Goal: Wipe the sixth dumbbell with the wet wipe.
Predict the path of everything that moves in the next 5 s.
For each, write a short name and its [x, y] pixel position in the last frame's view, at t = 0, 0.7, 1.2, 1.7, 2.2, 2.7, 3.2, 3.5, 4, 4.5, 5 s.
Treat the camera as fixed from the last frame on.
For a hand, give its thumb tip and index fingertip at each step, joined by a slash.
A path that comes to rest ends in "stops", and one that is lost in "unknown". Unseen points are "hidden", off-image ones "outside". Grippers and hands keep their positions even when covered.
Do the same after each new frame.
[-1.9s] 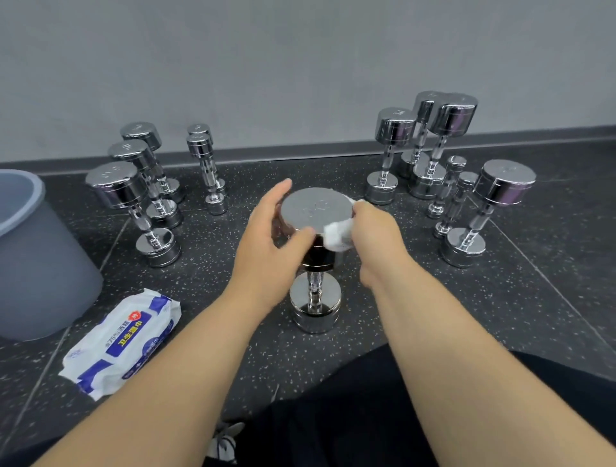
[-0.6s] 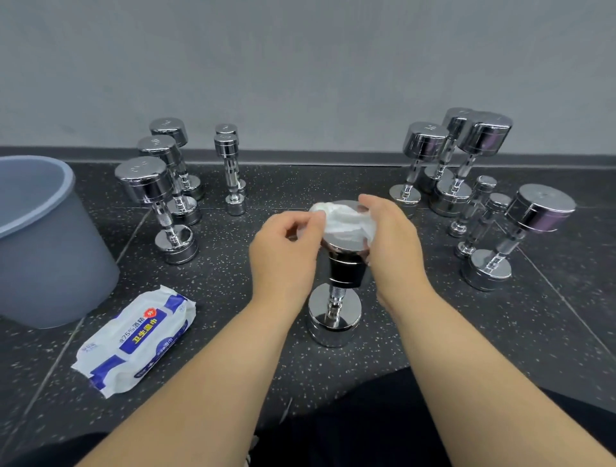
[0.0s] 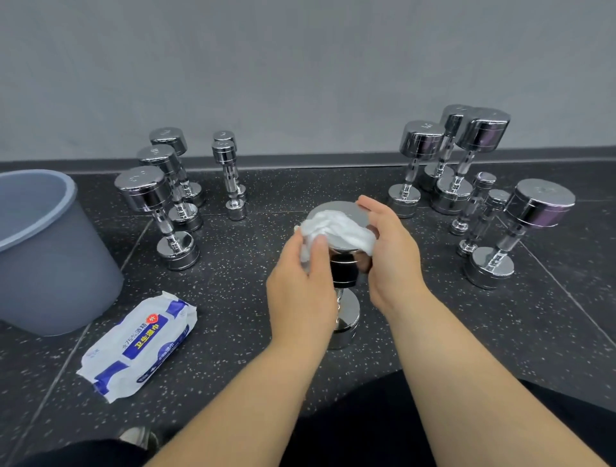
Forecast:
large chrome dumbbell: [340, 273] [336, 282] [348, 304] [348, 304] [348, 304] [345, 285] [341, 276] [343, 279] [342, 276] [339, 276] [339, 281]
white wet wipe: [337, 231] [329, 258] [333, 268] [350, 262] [351, 258] [356, 246] [348, 259] [364, 231] [362, 215] [379, 231] [366, 279]
left hand: [319, 233]/[320, 234] [310, 249]/[335, 258] [315, 259]/[325, 256] [331, 262]/[331, 246] [318, 264]/[324, 256] [303, 264]/[314, 233] [301, 256]/[309, 236] [299, 258]/[307, 234] [297, 257]/[311, 238] [295, 257]/[310, 239] [306, 262]/[314, 240]
right hand: [370, 216]/[357, 196] [369, 208]/[358, 194] [367, 246]/[377, 250] [363, 264]/[365, 251] [349, 255]/[383, 237] [382, 238]/[389, 215] [373, 239]/[369, 224] [383, 214]/[353, 212] [360, 166]/[331, 212] [364, 213]/[343, 225] [373, 277]/[362, 268]

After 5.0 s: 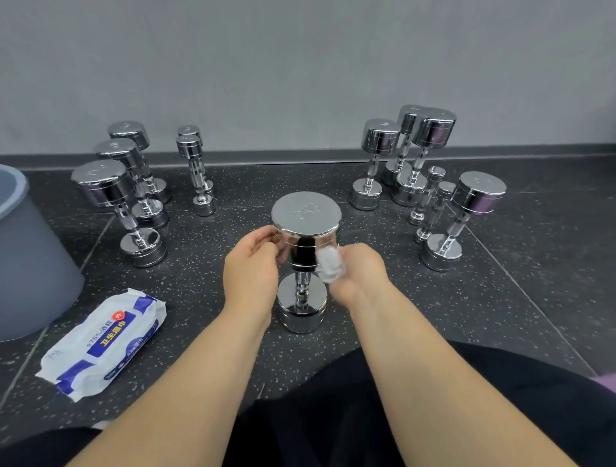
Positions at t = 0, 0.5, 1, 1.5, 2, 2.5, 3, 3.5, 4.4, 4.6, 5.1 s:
white wet wipe: [329, 263] [298, 273] [315, 271] [271, 256] [271, 236] [266, 232] hidden hidden [305, 190] [285, 192] [302, 231]
left hand: [273, 249]/[280, 227] [314, 300]/[325, 281] [325, 280]/[335, 273] [283, 274]/[290, 262] [283, 243]/[271, 220] [271, 236]/[294, 228] [278, 234]/[292, 225] [280, 205]/[293, 218] [282, 197]/[297, 197] [267, 200]/[278, 197] [271, 216]/[289, 217]
right hand: [336, 260]/[325, 252] [304, 291]/[296, 277] [336, 221]/[322, 225] [336, 212]/[324, 216] [337, 209]/[321, 211] [335, 206]/[321, 209] [335, 207]/[320, 210] [333, 207]/[319, 211] [320, 188]/[307, 181] [319, 170]/[298, 192] [325, 227]/[323, 234]

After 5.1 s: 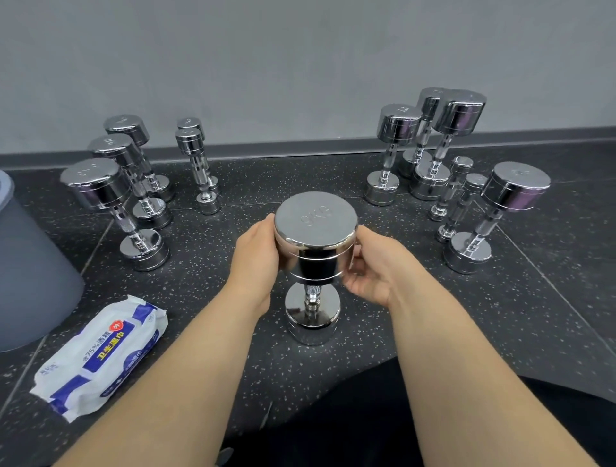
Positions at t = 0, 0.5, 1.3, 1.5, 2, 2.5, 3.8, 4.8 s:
large chrome dumbbell: [315, 271] [313, 270] [309, 272] [303, 268] [315, 272] [315, 271] [289, 245] [194, 191]
white wet wipe: [311, 236] [332, 282] [321, 276] [312, 273] [355, 191] hidden [293, 243] [199, 197]
left hand: [276, 219]/[297, 220] [275, 251]/[297, 256] [295, 207]/[284, 180] [290, 211]/[274, 191] [289, 220]/[304, 216] [298, 206]/[312, 226] [251, 171]/[270, 184] [166, 141]/[177, 146]
right hand: [338, 230]/[335, 240] [347, 260]/[324, 257] [347, 239]/[323, 244] [337, 230]/[309, 247] [361, 234]/[346, 228] [340, 201]/[317, 229] [280, 154]/[269, 204] [195, 134]/[186, 154]

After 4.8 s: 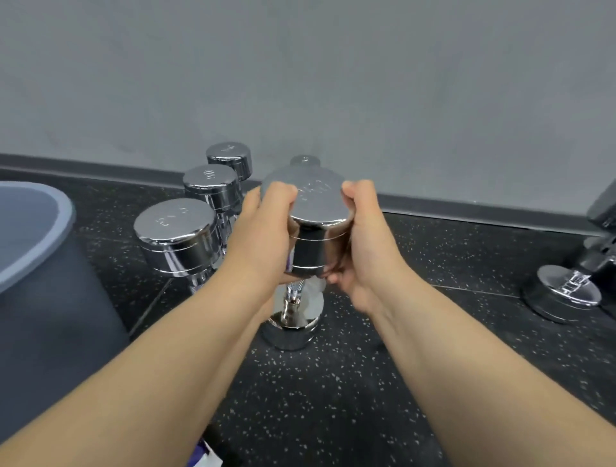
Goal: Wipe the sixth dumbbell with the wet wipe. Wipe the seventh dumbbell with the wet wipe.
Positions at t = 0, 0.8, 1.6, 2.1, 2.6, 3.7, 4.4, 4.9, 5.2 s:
large chrome dumbbell: [301, 262] [288, 263] [284, 257] stops
white wet wipe: [318, 284] [353, 244] outside [602, 420] outside outside outside [499, 433] outside
left hand: [292, 190]/[300, 197] [281, 198]/[249, 176] outside [595, 409]/[595, 338] outside outside outside [449, 379]/[482, 426] [481, 402]/[454, 453]
right hand: [336, 185]/[312, 212] [354, 244]/[344, 238] outside/[610, 320] outside/[535, 371] outside outside outside [512, 415]/[487, 422] outside

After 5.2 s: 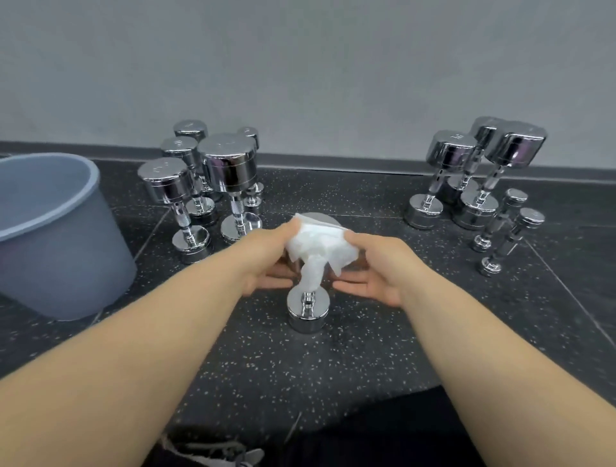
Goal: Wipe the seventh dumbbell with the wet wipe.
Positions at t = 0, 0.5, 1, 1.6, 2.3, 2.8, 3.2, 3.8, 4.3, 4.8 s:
white wet wipe: [319, 246] [322, 234] [312, 251] [317, 218] [336, 225] [315, 210] [294, 233] [294, 275] [301, 219] [317, 226]
left hand: [304, 220]/[304, 249] [291, 218]/[309, 184] [331, 191]/[339, 223] [368, 273]/[361, 221] [353, 234]/[340, 200] [319, 206]/[323, 223] [285, 187]/[320, 215] [289, 209]/[313, 230] [295, 219]/[298, 195] [298, 220]/[316, 200]
right hand: [340, 239]/[335, 244] [344, 224]/[333, 232] [346, 222]/[329, 232] [313, 275]/[306, 274] [304, 280]/[302, 275] [302, 280]/[301, 277] [342, 229]/[329, 229] [336, 212]/[328, 214] [339, 209]/[331, 205] [335, 214]/[315, 203]

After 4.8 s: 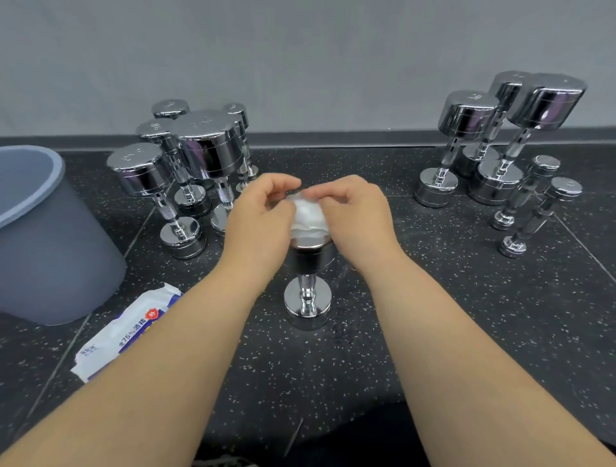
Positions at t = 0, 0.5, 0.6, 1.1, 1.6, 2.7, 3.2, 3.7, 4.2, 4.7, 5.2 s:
white wet wipe: [307, 215] [343, 241] [334, 254] [314, 196] [329, 270] [316, 285] [305, 279] [276, 240] [276, 246] hidden hidden
left hand: [284, 209]/[304, 184] [269, 203]/[291, 194] [274, 205]/[294, 200] [270, 197]/[280, 198] [269, 202]/[292, 194] [272, 207]/[290, 197] [291, 278]/[308, 274] [277, 254]/[298, 263] [278, 257]/[283, 248] [279, 241]/[283, 234] [287, 191]/[308, 216]
right hand: [329, 198]/[303, 188] [331, 262]/[319, 276] [331, 255]/[318, 270] [329, 211]/[315, 214] [287, 276]/[285, 257] [308, 285]/[305, 263] [303, 281]/[319, 270] [329, 195]/[324, 201] [331, 202]/[317, 213] [331, 201]/[315, 212] [329, 202]/[311, 211]

